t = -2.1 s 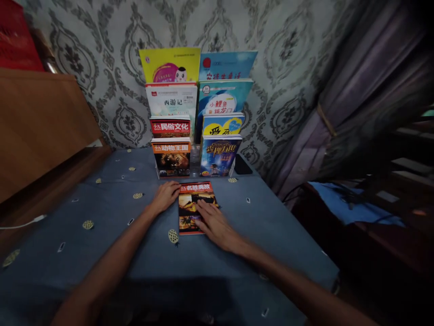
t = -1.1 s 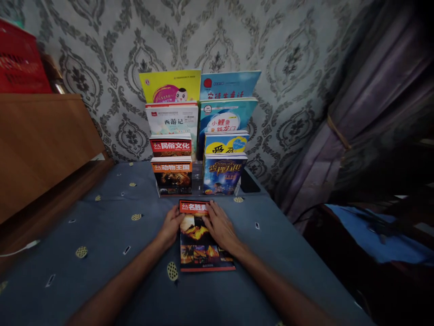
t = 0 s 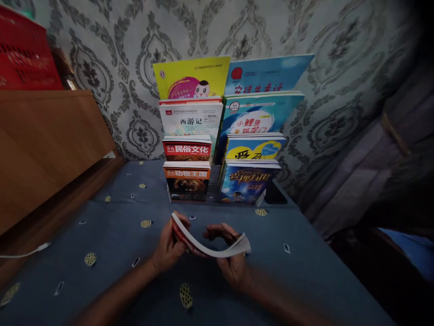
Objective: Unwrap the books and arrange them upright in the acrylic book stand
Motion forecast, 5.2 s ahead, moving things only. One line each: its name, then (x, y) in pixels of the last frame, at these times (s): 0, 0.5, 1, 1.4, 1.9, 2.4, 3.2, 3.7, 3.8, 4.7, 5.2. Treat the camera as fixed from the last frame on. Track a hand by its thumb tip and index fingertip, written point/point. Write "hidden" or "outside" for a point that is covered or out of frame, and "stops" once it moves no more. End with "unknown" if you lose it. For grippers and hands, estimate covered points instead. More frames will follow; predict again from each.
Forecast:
red and black paperback book (名胜典故): (207, 249) (203, 231) (203, 235) (202, 226) (198, 232) (195, 233) (194, 228) (191, 192) (191, 185) (190, 181) (191, 179)
left hand: (185, 238)/(189, 225) (185, 227)/(183, 221) (186, 237)/(184, 224) (188, 239)/(180, 215) (187, 228)/(177, 205) (185, 226)/(177, 205) (182, 220)/(176, 200) (184, 191)/(174, 175) (184, 187)/(174, 172) (172, 177)/(173, 178) (172, 176)/(168, 169)
right hand: (216, 251)/(219, 225) (219, 234)/(213, 221) (221, 239)/(214, 227) (223, 231)/(217, 216) (221, 239)/(212, 217) unknown

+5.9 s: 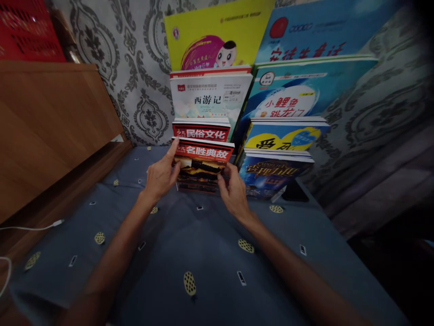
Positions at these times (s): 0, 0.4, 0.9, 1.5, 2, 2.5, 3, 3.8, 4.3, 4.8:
left hand: (180, 163)/(176, 140) (177, 162)/(176, 140) (178, 161)/(174, 140) (177, 164)/(178, 143) (175, 162)/(179, 146) stops
right hand: (219, 175)/(219, 162) (219, 177)/(218, 164) (220, 176)/(219, 161) (220, 179)/(218, 174) (218, 180)/(217, 180) (218, 182)/(217, 183) (219, 170)/(224, 147) (219, 171)/(217, 153) (215, 170)/(219, 152) (214, 169)/(221, 149)

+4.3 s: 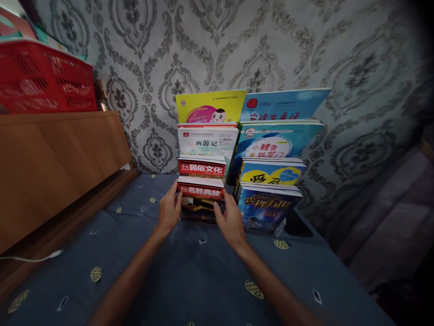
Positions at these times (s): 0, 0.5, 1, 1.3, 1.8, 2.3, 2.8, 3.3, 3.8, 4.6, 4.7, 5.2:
left hand: (182, 191)/(181, 178) (182, 190)/(183, 179) (185, 177)/(181, 163) (186, 176)/(182, 163) (173, 184)/(179, 175) (173, 190)/(183, 176) (175, 189)/(184, 176) (179, 181)/(182, 176) (181, 161)/(183, 159) (181, 157)/(182, 158) (182, 155)/(181, 154) (184, 139)/(184, 140)
right hand: (216, 202)/(219, 184) (215, 200)/(220, 182) (216, 185)/(227, 169) (216, 184)/(224, 168) (212, 197)/(211, 177) (208, 196)/(203, 178) (207, 196)/(204, 177) (213, 188)/(205, 179) (221, 169)/(223, 156) (224, 164)/(221, 153) (224, 161)/(221, 150) (225, 152)/(224, 135)

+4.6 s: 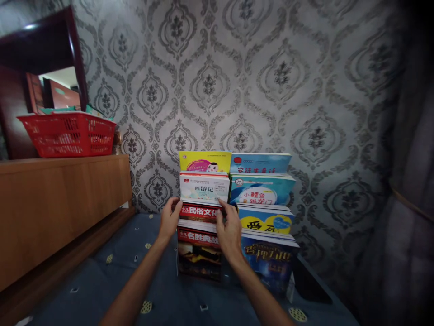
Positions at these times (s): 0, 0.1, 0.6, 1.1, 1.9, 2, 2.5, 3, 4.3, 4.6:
left hand: (181, 200)/(182, 201) (182, 198)/(181, 197) (184, 184)/(184, 184) (184, 184)/(184, 184) (184, 185)/(185, 183) (184, 184)/(184, 180) (184, 163)/(183, 161) (192, 161)/(190, 163) (192, 162)/(189, 162) unknown
right hand: (220, 210)/(216, 199) (220, 207)/(216, 197) (219, 199)/(218, 184) (217, 199)/(213, 185) (233, 204)/(225, 190) (233, 203)/(225, 188) (246, 163)/(238, 151) (248, 158)/(244, 157) (251, 160)/(241, 158) (273, 157)/(261, 150)

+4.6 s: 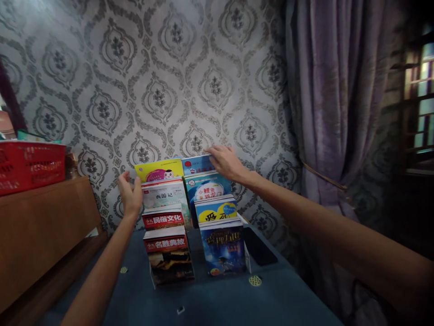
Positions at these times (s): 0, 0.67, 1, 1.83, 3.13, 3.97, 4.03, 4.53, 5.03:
right hand: (210, 158)/(203, 153) (220, 158)/(219, 155) (225, 168)/(225, 168) (225, 169)/(222, 180) (219, 184)/(217, 173) (189, 186)/(186, 187) (189, 186)/(185, 187) (212, 177)/(202, 166) (233, 196)/(225, 195)

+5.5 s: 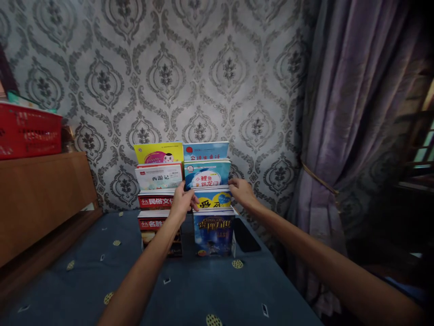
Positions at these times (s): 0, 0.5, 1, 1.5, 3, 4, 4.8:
left hand: (195, 190)/(192, 181) (194, 193)/(190, 182) (194, 186)/(187, 169) (139, 182)/(137, 172) (154, 198)/(158, 188) (195, 223)/(193, 202) (196, 213)/(193, 199)
right hand: (230, 186)/(223, 184) (228, 186)/(224, 184) (227, 185)/(224, 186) (189, 198)/(185, 188) (213, 223)/(207, 211) (232, 207)/(231, 199) (227, 207)/(228, 199)

